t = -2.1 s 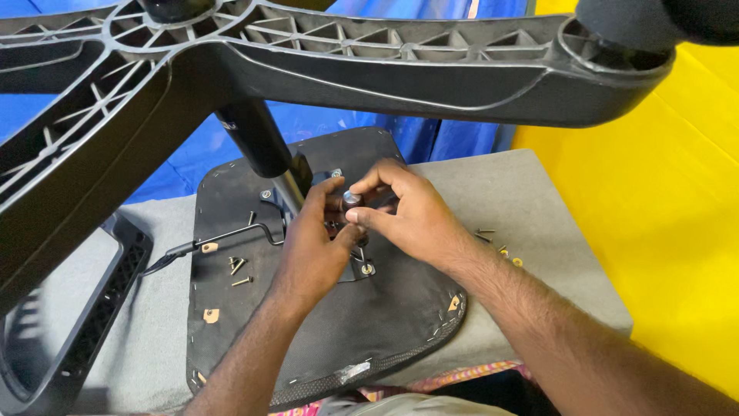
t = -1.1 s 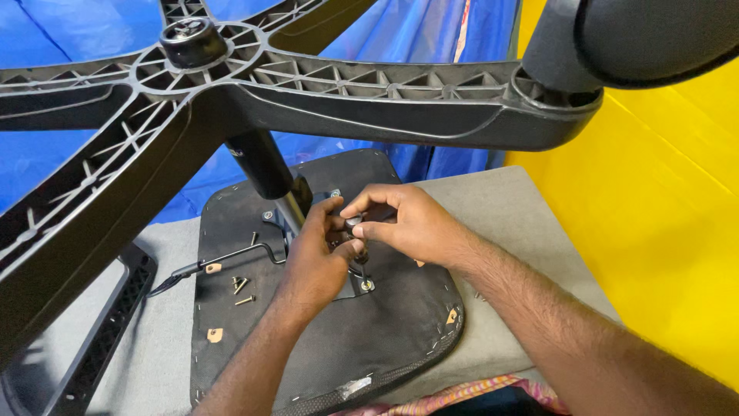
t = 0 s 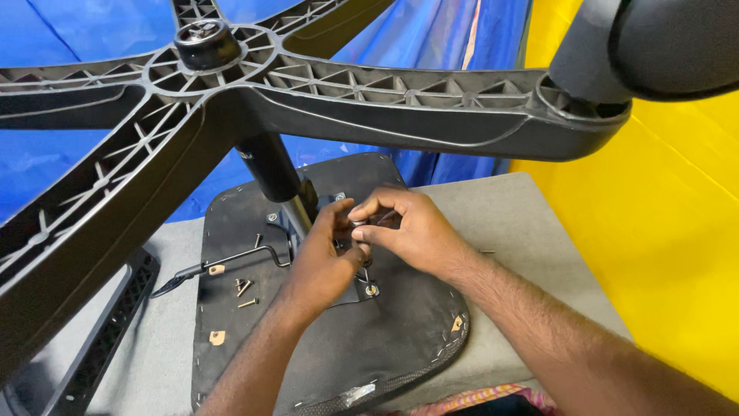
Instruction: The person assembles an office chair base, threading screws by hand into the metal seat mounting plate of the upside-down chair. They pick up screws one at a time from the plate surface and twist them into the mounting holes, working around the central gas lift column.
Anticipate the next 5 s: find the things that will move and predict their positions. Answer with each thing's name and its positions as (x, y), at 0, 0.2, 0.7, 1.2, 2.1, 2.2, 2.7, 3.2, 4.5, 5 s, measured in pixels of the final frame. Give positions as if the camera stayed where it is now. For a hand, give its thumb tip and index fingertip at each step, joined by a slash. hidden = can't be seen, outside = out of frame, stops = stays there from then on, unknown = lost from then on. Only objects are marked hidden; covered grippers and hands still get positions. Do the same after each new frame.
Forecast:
right hand: (357, 236)/(356, 221) (349, 242)/(370, 224) (369, 229)/(358, 215) (360, 227)/(364, 215) (371, 226)/(365, 210) (371, 224)/(362, 210) (351, 233)/(371, 215) (369, 228)/(358, 211) (346, 231)/(363, 218) (365, 229)/(352, 209)

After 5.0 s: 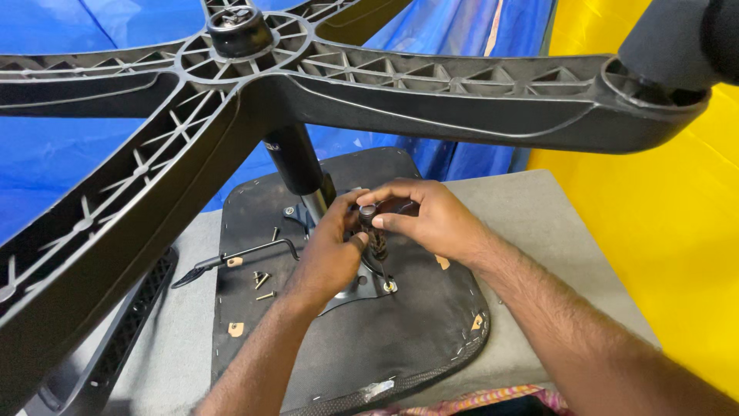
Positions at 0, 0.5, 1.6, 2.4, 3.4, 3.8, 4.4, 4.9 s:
left hand: (366, 237)/(363, 191) (378, 237)/(360, 190) (376, 232)/(366, 188) (378, 231)/(369, 191) (387, 238)/(359, 188) (373, 234)/(364, 190) (380, 233)/(354, 187) (375, 229)/(357, 186)
right hand: (379, 224)/(366, 205) (369, 227)/(379, 211) (385, 218)/(374, 208) (380, 222)/(371, 210) (372, 224)/(387, 206) (381, 220)/(374, 211) stops

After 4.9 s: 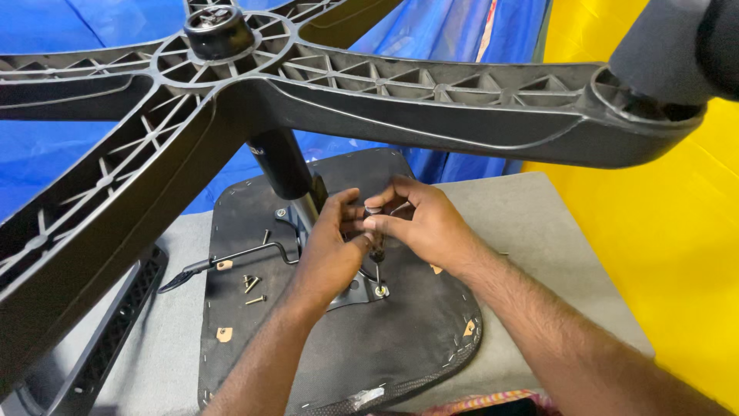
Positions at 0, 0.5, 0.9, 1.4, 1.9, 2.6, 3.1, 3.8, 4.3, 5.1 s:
left hand: (373, 233)/(356, 188) (375, 241)/(354, 194) (378, 242)/(359, 193) (372, 242)/(357, 196) (379, 243)/(356, 192) (376, 239)/(355, 190) (389, 242)/(368, 192) (383, 240)/(364, 193) stops

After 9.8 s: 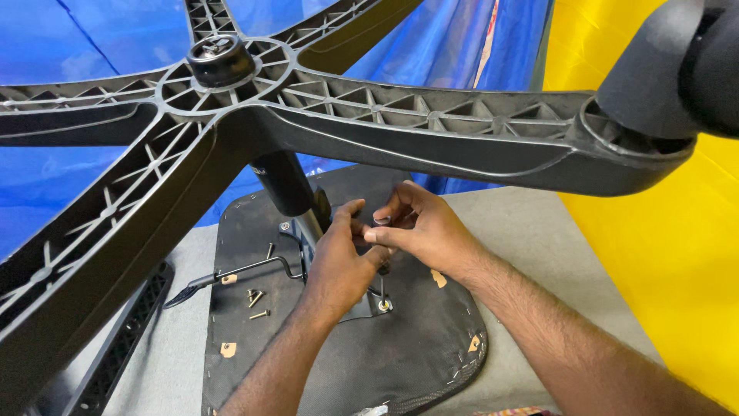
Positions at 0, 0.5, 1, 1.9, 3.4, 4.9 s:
left hand: (385, 251)/(356, 203) (385, 249)/(362, 201) (374, 247)/(361, 202) (378, 249)/(362, 205) (373, 247)/(361, 200) (370, 255)/(360, 210)
right hand: (368, 236)/(386, 220) (373, 233)/(383, 220) (378, 231)/(374, 226) (367, 238)/(373, 224) (373, 233)/(368, 221) (370, 241)/(367, 229)

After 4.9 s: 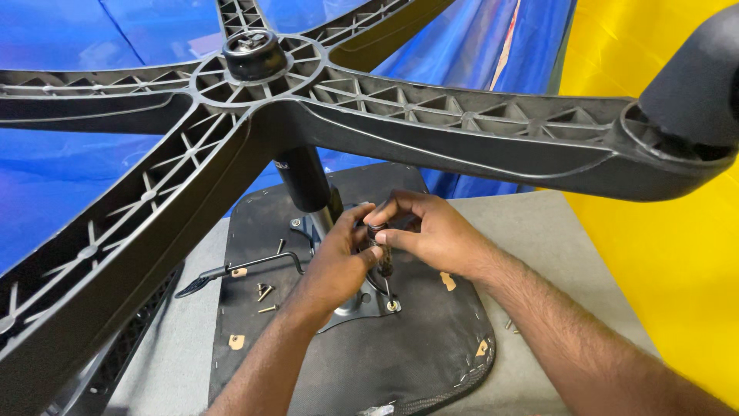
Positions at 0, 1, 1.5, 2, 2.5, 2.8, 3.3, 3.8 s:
left hand: (380, 251)/(372, 206) (392, 256)/(368, 201) (383, 247)/(370, 201) (387, 256)/(363, 202) (394, 252)/(366, 195) (392, 252)/(366, 201) (396, 256)/(360, 197) (383, 252)/(374, 203)

